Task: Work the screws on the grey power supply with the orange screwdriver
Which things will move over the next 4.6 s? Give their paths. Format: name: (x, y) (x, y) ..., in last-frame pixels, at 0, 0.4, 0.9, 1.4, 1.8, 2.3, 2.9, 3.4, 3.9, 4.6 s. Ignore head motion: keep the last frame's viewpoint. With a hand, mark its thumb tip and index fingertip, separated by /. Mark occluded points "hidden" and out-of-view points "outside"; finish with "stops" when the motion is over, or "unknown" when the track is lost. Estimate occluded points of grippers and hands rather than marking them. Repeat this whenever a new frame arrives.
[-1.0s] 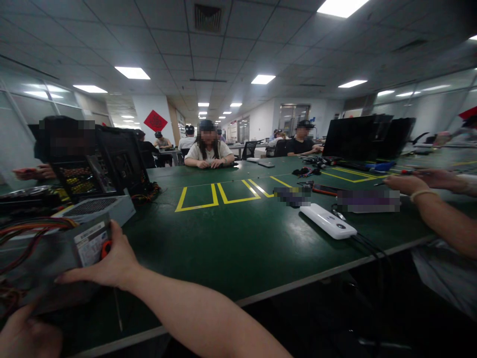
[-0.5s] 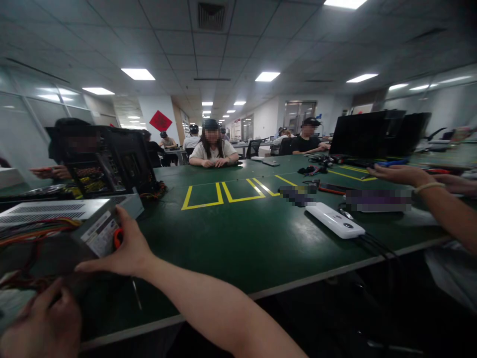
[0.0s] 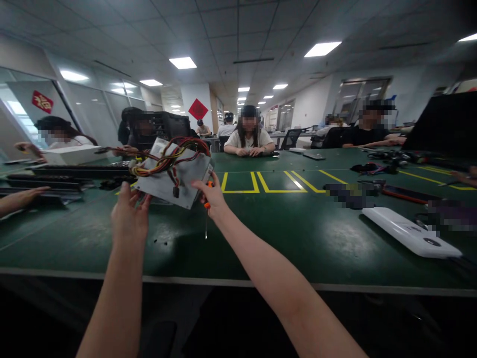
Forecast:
grey power supply with coloured cables: (173, 179) (245, 184) (287, 186) (271, 195) (278, 197) (279, 193) stops
orange and black screwdriver: (207, 202) (267, 201) (301, 204) (296, 207) (300, 200) (296, 201) (299, 204) stops
right hand: (193, 182)/(207, 172) (258, 178)/(260, 187) (290, 180)/(294, 191) (283, 182)/(287, 193) (289, 180)/(288, 182) (287, 182)/(287, 182) (295, 184)/(293, 188) (294, 187)/(295, 190) (293, 188)/(295, 191) (292, 187)/(290, 189)

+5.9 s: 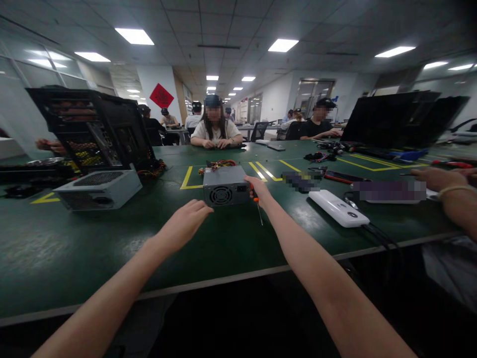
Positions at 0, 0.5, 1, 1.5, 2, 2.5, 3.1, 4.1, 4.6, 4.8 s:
orange and black screwdriver: (255, 197) (256, 198) (263, 182) (259, 177) (258, 178) (253, 176) (254, 176) (248, 193) (249, 195) (246, 205)
left hand: (205, 216)/(214, 214) (231, 200)/(236, 199) (224, 198)/(226, 189) (232, 204)/(232, 193) (232, 205)/(232, 194) (227, 201)/(227, 191) (229, 203)/(227, 197) (225, 205)/(225, 192) (221, 202)/(222, 201) (221, 203)/(224, 202)
right hand: (245, 176)/(246, 180) (244, 177)/(245, 181) (265, 165)/(266, 166) (271, 159)/(270, 164) (269, 159)/(269, 165) (255, 162)/(259, 166) (256, 161)/(259, 166) (247, 187)/(247, 188) (251, 189)/(250, 190) (244, 203)/(244, 201)

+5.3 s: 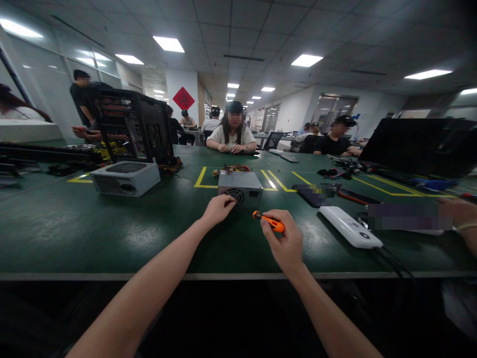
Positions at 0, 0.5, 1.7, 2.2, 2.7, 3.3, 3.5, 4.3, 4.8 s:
orange and black screwdriver: (266, 221) (267, 221) (258, 235) (262, 226) (260, 224) (253, 225) (255, 226) (248, 228) (248, 227)
left hand: (234, 203)/(237, 203) (241, 210)/(242, 208) (235, 201)/(241, 196) (230, 196)/(236, 187) (230, 198)/(235, 186) (230, 197)/(233, 185) (229, 197)/(232, 186) (226, 195)/(229, 189) (228, 196)/(230, 190)
right hand: (265, 221)/(264, 217) (267, 222)/(267, 217) (256, 230)/(255, 221) (258, 220)/(259, 217) (256, 219)/(257, 215) (254, 218)/(252, 215) (253, 216)/(251, 216) (247, 219)/(243, 217) (249, 221)/(245, 217)

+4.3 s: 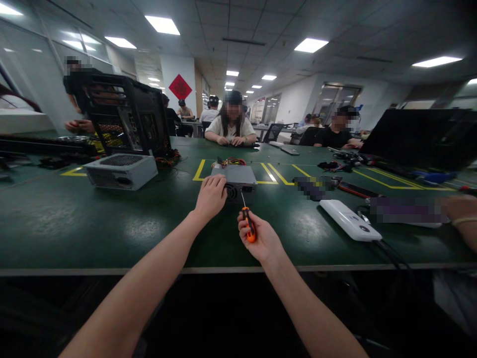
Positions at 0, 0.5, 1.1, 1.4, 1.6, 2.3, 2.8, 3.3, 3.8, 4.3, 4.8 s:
orange and black screwdriver: (248, 223) (249, 221) (249, 220) (255, 222) (257, 217) (260, 206) (251, 213) (254, 207) (250, 210) (251, 208) (255, 208)
left hand: (225, 189)/(229, 183) (228, 190)/(230, 184) (242, 195)/(245, 193) (243, 194)/(245, 194) (243, 193)/(245, 193) (233, 193)/(237, 181) stops
right hand: (248, 213)/(244, 211) (250, 215)/(245, 212) (247, 213)/(243, 209) (257, 220)/(252, 202) (253, 233)/(240, 221) (254, 215)/(248, 210) (248, 218)/(241, 216) (248, 216)/(243, 212) (246, 224)/(240, 218) (249, 217)/(241, 212) (250, 216)/(244, 209)

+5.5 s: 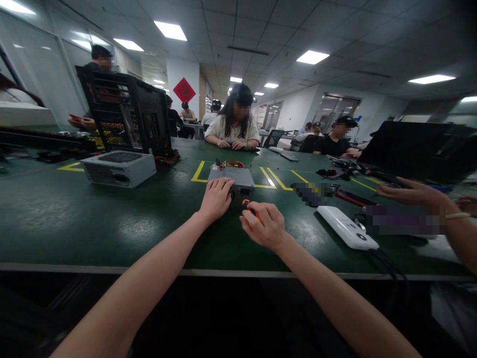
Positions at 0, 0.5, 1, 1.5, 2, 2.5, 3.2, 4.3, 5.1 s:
right hand: (244, 219)/(243, 214) (242, 226)/(236, 219) (243, 225)/(235, 216) (241, 227)/(236, 215) (241, 222)/(241, 218) (245, 217)/(242, 214) (251, 211)/(248, 203) stops

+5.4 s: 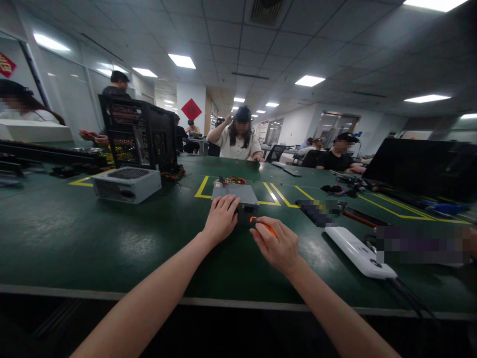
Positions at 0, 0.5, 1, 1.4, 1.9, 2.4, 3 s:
right hand: (255, 233)/(252, 226) (256, 235)/(251, 228) (257, 231)/(256, 227) (258, 231)/(257, 225) (258, 232)/(256, 227) (256, 236)/(252, 231) (251, 239)/(247, 236)

